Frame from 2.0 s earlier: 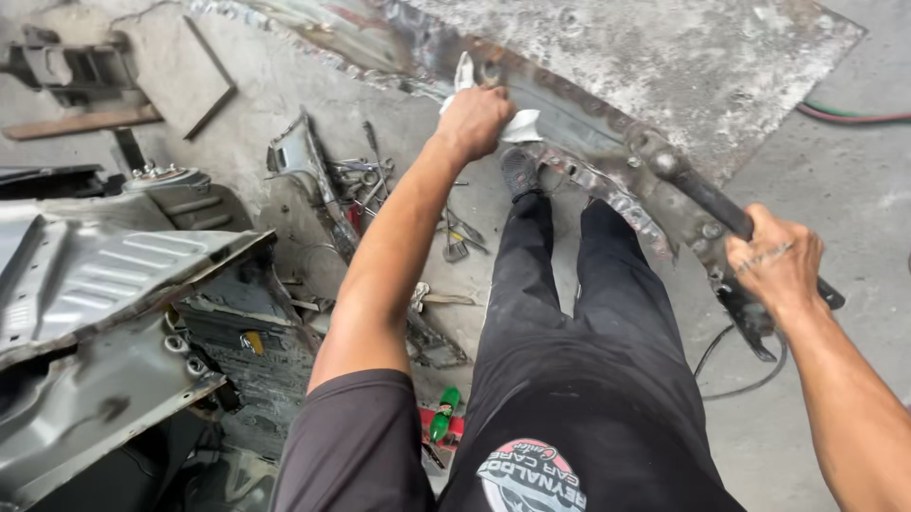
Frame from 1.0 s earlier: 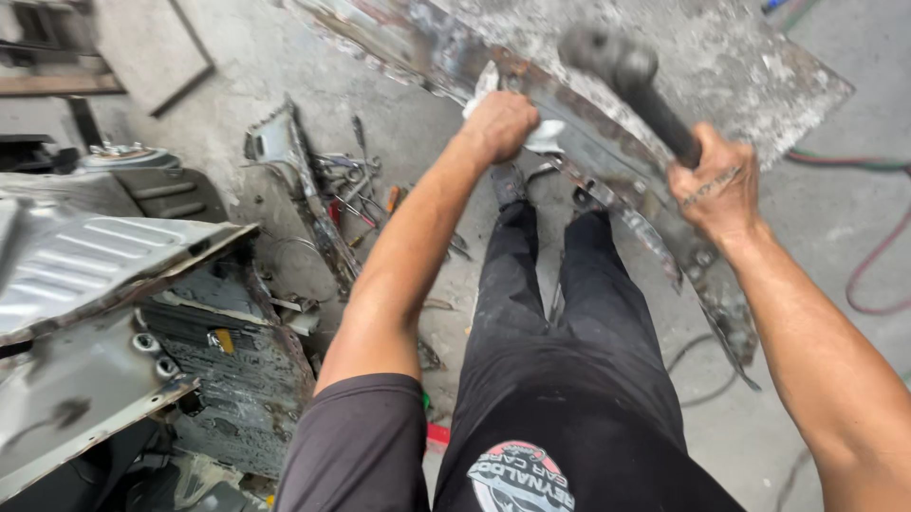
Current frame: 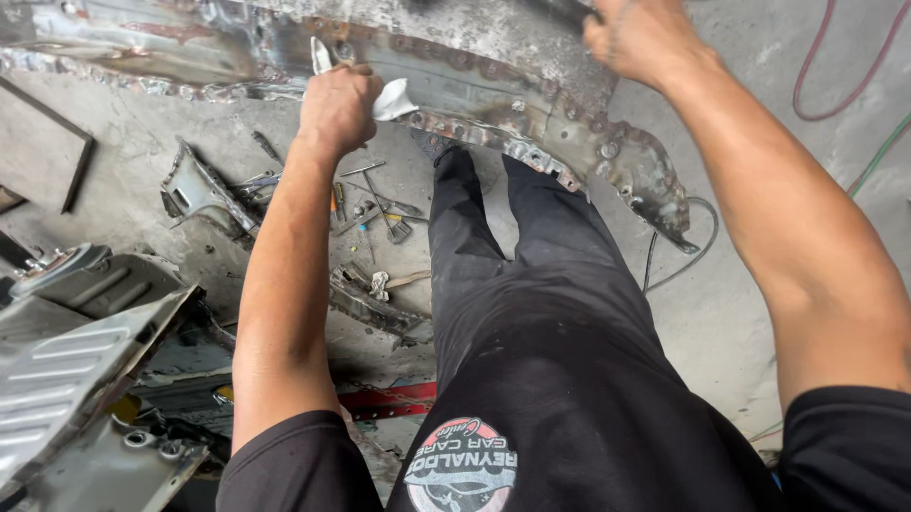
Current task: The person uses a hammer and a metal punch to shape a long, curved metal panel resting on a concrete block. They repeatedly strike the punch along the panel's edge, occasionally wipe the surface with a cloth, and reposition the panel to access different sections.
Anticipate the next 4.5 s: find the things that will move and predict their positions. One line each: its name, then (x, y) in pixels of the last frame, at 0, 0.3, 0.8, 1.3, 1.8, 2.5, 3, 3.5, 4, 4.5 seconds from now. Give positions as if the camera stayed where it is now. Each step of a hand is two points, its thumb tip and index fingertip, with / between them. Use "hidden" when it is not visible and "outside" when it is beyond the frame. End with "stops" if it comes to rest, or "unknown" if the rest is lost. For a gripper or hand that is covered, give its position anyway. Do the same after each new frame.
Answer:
long curved rusty metal panel: (356, 64) (355, 59) (342, 53) (344, 36) (421, 17) (364, 1) (462, 124) (468, 177) (414, 124) (424, 98)
white cloth rag: (387, 100) (381, 99) (362, 105) (425, 301) (423, 228) (511, 169) (471, 216) (449, 225) (480, 135) (491, 102)
left hand: (360, 108)/(369, 102) (353, 113)/(365, 104) (354, 132)/(365, 111) (434, 303)/(428, 292) (439, 241)/(429, 225) (531, 162)/(531, 141) (517, 182)/(513, 154) (531, 202)/(495, 176) (556, 127)/(502, 113) (539, 109)/(508, 94)
right hand: (596, 28)/(606, 6) (671, 149)/(686, 132) (635, 165)/(653, 171) (633, 154)/(649, 157) (650, 146)/(667, 154) (701, 126)/(696, 127) (667, 189)/(648, 193) (662, 230)/(630, 223) (681, 180)/(658, 199) (677, 178)/(668, 204)

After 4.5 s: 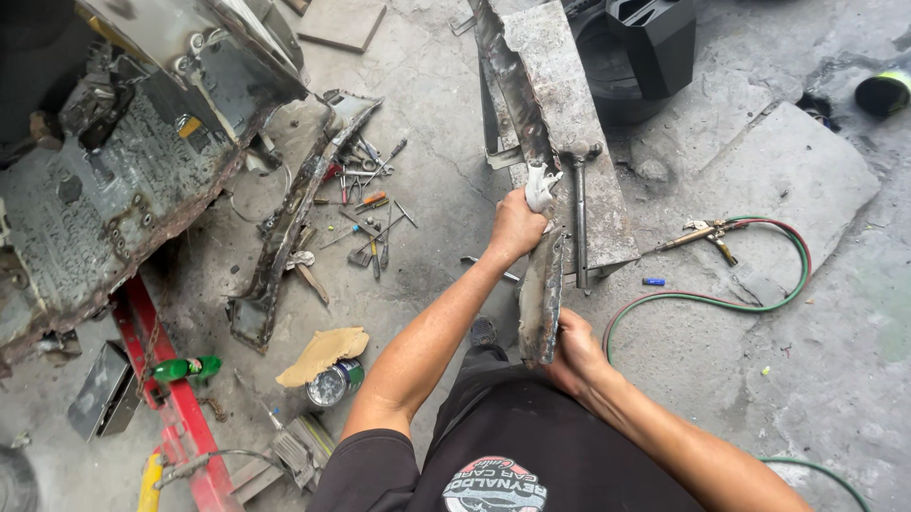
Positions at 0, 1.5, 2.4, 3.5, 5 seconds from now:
long curved rusty metal panel: (535, 142) (562, 156) (551, 169) (533, 166) (559, 167)
white cloth rag: (539, 186) (525, 202) (458, 299) (425, 311) (563, 321)
left hand: (546, 210)/(545, 196) (546, 228)/(544, 219) (477, 324)/(476, 299) (437, 349)/(439, 335) (565, 353)/(551, 295)
right hand: (547, 305)/(532, 308) (568, 326)/(556, 324) (501, 354)/(496, 368) (537, 310)/(528, 307) (544, 258)/(549, 252)

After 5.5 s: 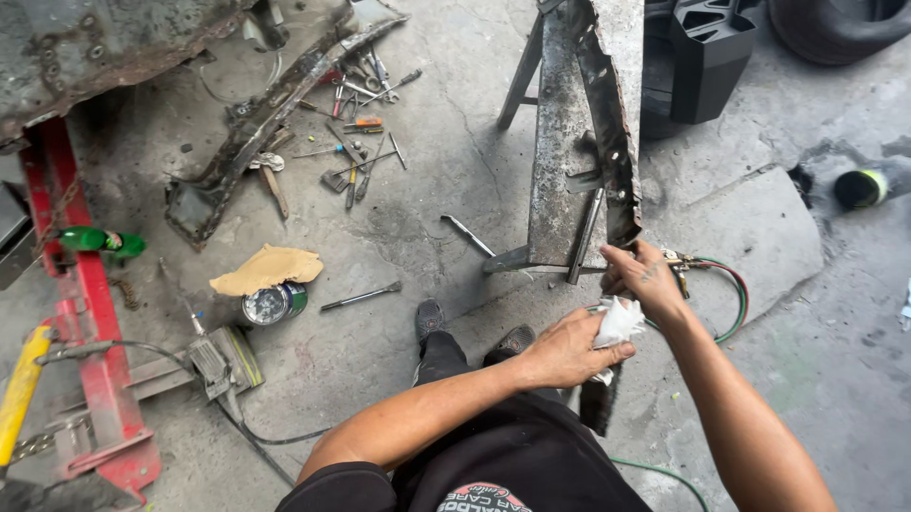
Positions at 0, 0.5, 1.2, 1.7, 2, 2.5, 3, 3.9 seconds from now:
ball-peen hammer with long metal handle: (588, 220) (588, 220) (588, 220) (588, 220) (588, 220) (602, 213) (604, 207) (576, 180)
long curved rusty metal panel: (615, 149) (633, 209) (547, 215) (516, 169) (504, 191) (492, 203) (514, 188) (561, 170)
white cloth rag: (618, 324) (406, 320) (474, 200) (514, 127) (511, 136) (501, 155) (524, 130) (552, 92)
left hand: (630, 353)/(621, 323) (412, 326)/(416, 317) (483, 182)/(486, 186) (531, 107)/(533, 122) (536, 119)/(532, 133) (517, 149)/(518, 151) (539, 118)/(539, 122) (563, 73)/(554, 82)
right hand: (606, 249)/(611, 256) (605, 286)/(609, 297) (510, 314)/(537, 299) (479, 321)/(504, 313) (466, 337)/(497, 326) (555, 307)/(575, 302) (581, 256)/(595, 265) (560, 239)/(565, 257)

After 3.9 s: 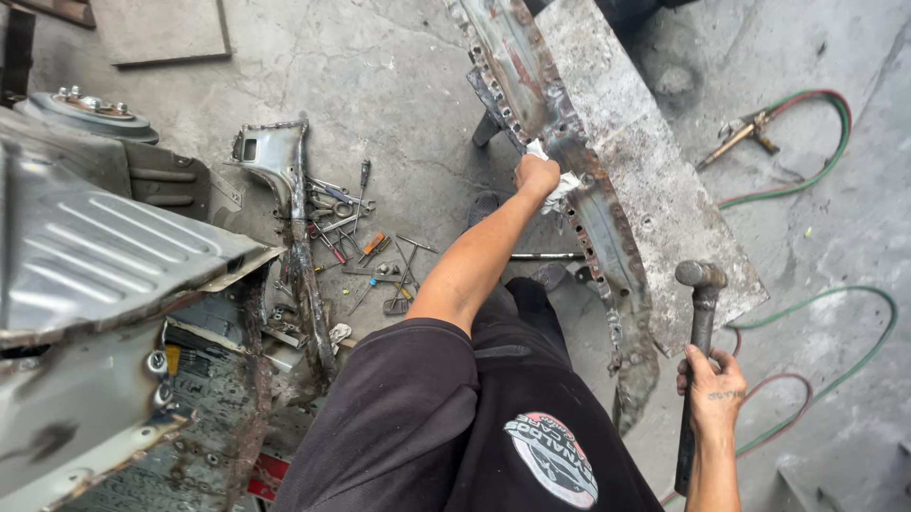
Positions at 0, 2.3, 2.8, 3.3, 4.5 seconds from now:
ball-peen hammer with long metal handle: (699, 348) hidden (670, 319) hidden (602, 262)
long curved rusty metal panel: (569, 149) (672, 295) stops
white cloth rag: (555, 182) (392, 383) (473, 356) (467, 363) (392, 341)
left hand: (554, 159)/(544, 160) (393, 378)/(391, 367) (476, 357)/(474, 349) (459, 375)/(457, 362) (405, 354)/(411, 335)

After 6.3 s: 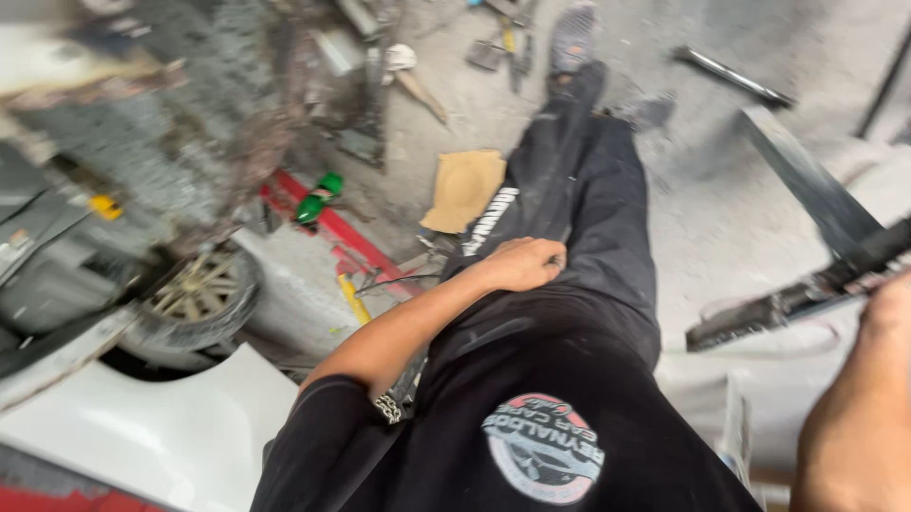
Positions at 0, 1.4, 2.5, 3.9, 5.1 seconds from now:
long curved rusty metal panel: (840, 284) (840, 284) (840, 284) outside outside
long flat-tipped metal punch: hidden (556, 213) (528, 216) outside outside
left hand: (552, 268)/(557, 264) (515, 278)/(517, 274) (546, 198)/(545, 209) outside outside
right hand: (908, 250)/(904, 248) (859, 214)/(877, 204) outside (910, 201)/outside (797, 47)/(844, 24)

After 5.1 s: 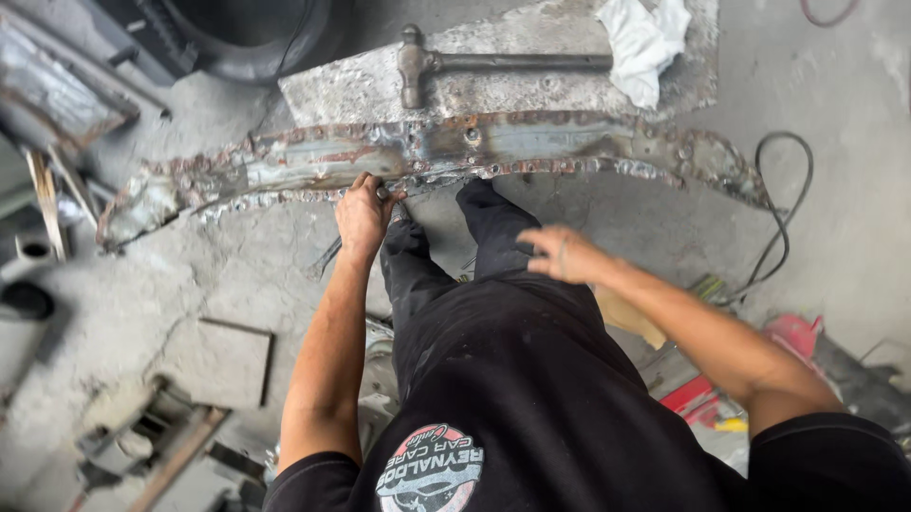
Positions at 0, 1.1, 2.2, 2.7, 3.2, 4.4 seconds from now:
ball-peen hammer with long metal handle: (498, 63) (498, 63) (486, 71) (487, 92) (465, 67) (490, 211)
long curved rusty metal panel: (427, 146) (413, 147) (408, 155) stops
long flat-tipped metal punch: (336, 247) (385, 228) (290, 268) (211, 203) (231, 183) (249, 283)
left hand: (405, 194)/(383, 187) (426, 174)/(399, 168) (274, 235)/(287, 225) (80, 273)/(138, 248) (168, 157)/(204, 160) (196, 249)/(231, 263)
right hand: (532, 268)/(523, 240) (504, 390)/(499, 366) (518, 82)/(523, 65) (538, 96)/(540, 89) (493, 76)/(497, 59) (469, 211)/(480, 192)

